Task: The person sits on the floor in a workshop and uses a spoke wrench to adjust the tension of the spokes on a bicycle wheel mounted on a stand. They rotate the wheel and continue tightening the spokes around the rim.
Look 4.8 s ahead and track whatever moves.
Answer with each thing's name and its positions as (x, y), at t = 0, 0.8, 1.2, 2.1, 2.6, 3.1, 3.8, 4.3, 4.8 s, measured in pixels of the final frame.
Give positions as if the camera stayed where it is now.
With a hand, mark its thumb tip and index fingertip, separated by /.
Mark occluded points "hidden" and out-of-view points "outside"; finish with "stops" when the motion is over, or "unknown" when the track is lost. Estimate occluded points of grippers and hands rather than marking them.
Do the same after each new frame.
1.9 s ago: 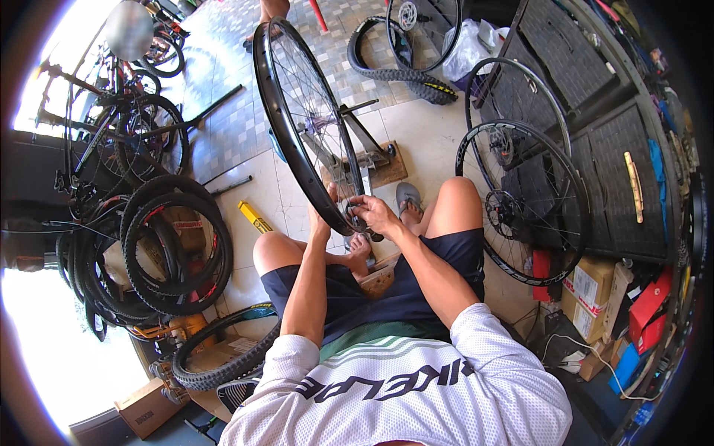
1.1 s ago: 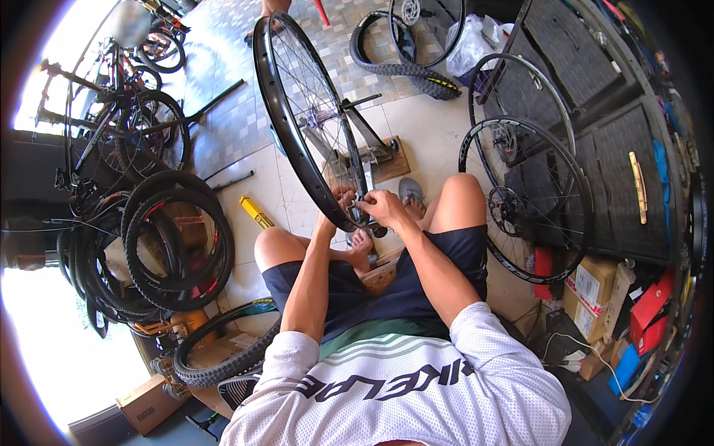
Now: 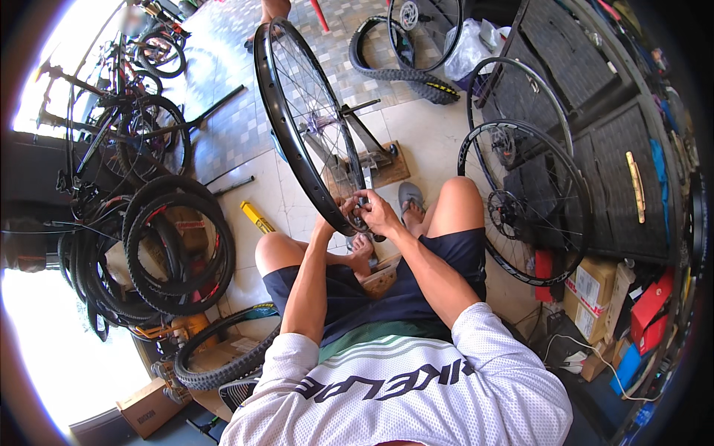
left hand: (354, 198)/(345, 212) (341, 188)/(346, 192) (348, 194)/(350, 192) (358, 203)/(344, 209) (357, 200)/(342, 213) (333, 188)/(340, 198) (348, 194)/(347, 193) (350, 210)/(347, 208) (351, 199)/(342, 208)
right hand: (353, 212)/(355, 195) (352, 210)/(351, 215) (362, 201)/(369, 200) (351, 214)/(356, 190) (354, 213)/(359, 189) (352, 210)/(351, 200) (358, 208)/(366, 207) (349, 216)/(354, 201) (352, 213)/(353, 190)

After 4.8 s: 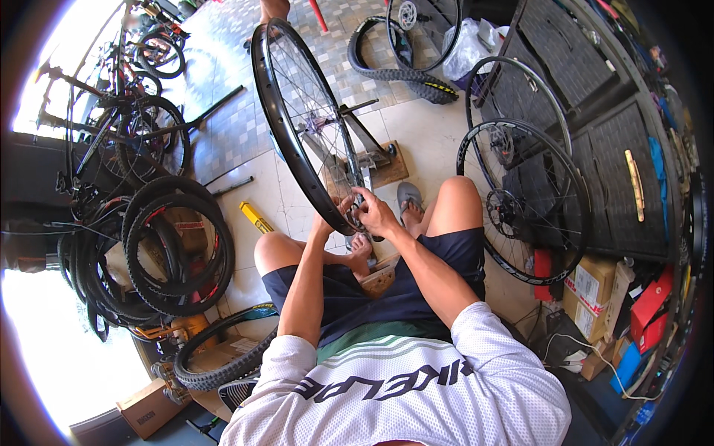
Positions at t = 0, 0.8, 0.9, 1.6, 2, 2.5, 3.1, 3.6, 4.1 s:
left hand: (354, 198)/(344, 207) (345, 189)/(341, 204) (337, 188)/(338, 198) (350, 194)/(350, 193) (354, 204)/(352, 208) (358, 202)/(348, 209) (354, 195)/(344, 210) (337, 185)/(346, 191) (351, 192)/(351, 193)
right hand: (354, 212)/(356, 190) (352, 212)/(359, 212) (351, 211)/(355, 212) (362, 207)/(370, 207) (357, 215)/(362, 203) (355, 213)/(357, 190) (353, 211)/(358, 188) (353, 209)/(348, 204) (365, 200)/(370, 200)

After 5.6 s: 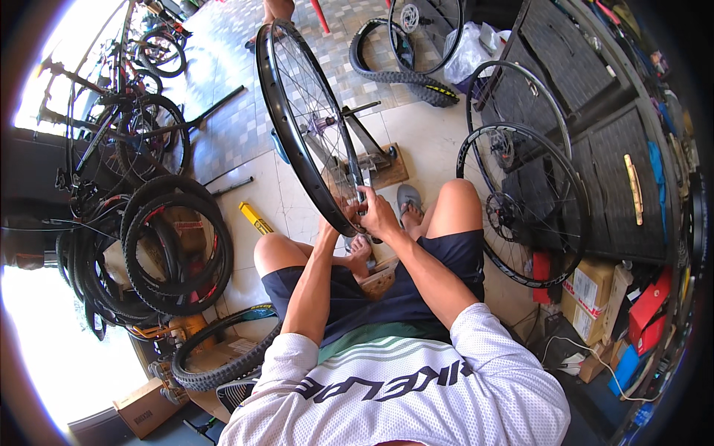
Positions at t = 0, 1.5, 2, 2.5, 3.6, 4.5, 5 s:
black bicycle wheel with purple hub: (310, 127) (310, 125) (314, 125) (312, 125) (319, 128) (344, 119) (341, 119)
small green spoke wrench: (361, 198) (361, 207) (362, 202) (362, 200) (380, 189) (413, 167) (409, 165)
left hand: (360, 200)/(345, 212) (356, 204)/(349, 212) (358, 200)/(346, 211) (363, 200)/(346, 210) (344, 188)/(352, 191) (357, 189)/(360, 186) (356, 188)/(359, 187)
right hand: (354, 213)/(362, 188) (355, 216)/(361, 206) (357, 213)/(359, 192) (355, 213)/(360, 189) (378, 189)/(381, 191) (417, 173)/(420, 167) (413, 170)/(417, 167)

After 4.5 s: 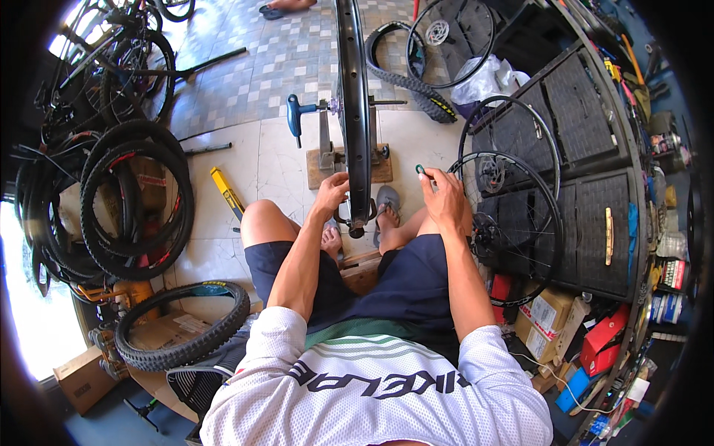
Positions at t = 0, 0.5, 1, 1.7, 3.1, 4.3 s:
small green spoke wrench: (421, 171) (417, 168) (418, 175) (407, 180) (415, 170) (430, 173)
left hand: (353, 179)/(354, 177) (352, 178)/(353, 177) (356, 177)/(357, 180) (362, 175)/(362, 179) (288, 193)/(277, 193) (283, 193)/(274, 194)

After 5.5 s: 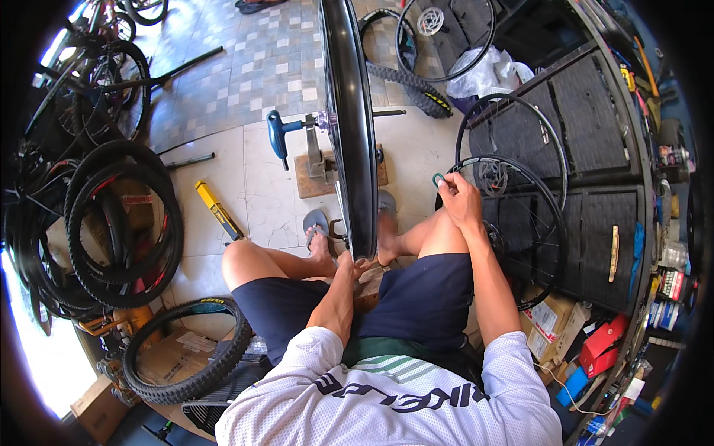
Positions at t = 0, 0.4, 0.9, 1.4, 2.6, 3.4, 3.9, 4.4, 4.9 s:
black bicycle wheel with purple hub: (349, 118) (349, 118) (349, 118) (349, 118) (349, 118) (349, 118) (349, 118) (338, 125) (340, 133)
small green spoke wrench: (438, 180) (423, 170) (432, 176) (423, 172) (424, 177) (370, 190) stops
left hand: (349, 249)/(348, 250) (343, 244)/(351, 243) (339, 247)/(345, 242) (342, 241)/(346, 243) (313, 223)/(309, 218) (324, 192)/(325, 183) (328, 193)/(328, 186) (341, 188)/(340, 188) (321, 133)/(327, 151)
right hand: (441, 182)/(444, 181) (431, 175)/(433, 174) (437, 179)/(438, 178) (428, 175)/(431, 173) (421, 175)/(425, 173) (374, 192)/(377, 190) (366, 197)/(369, 194) stops

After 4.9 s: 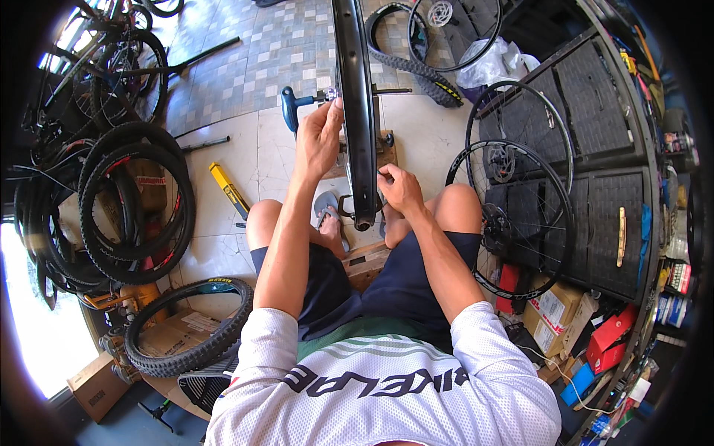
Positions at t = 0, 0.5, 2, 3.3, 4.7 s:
left hand: (337, 103)/(343, 122) (325, 139)/(331, 141) (341, 90)/(347, 94) (327, 140)/(338, 141) (369, 226)/(351, 217)

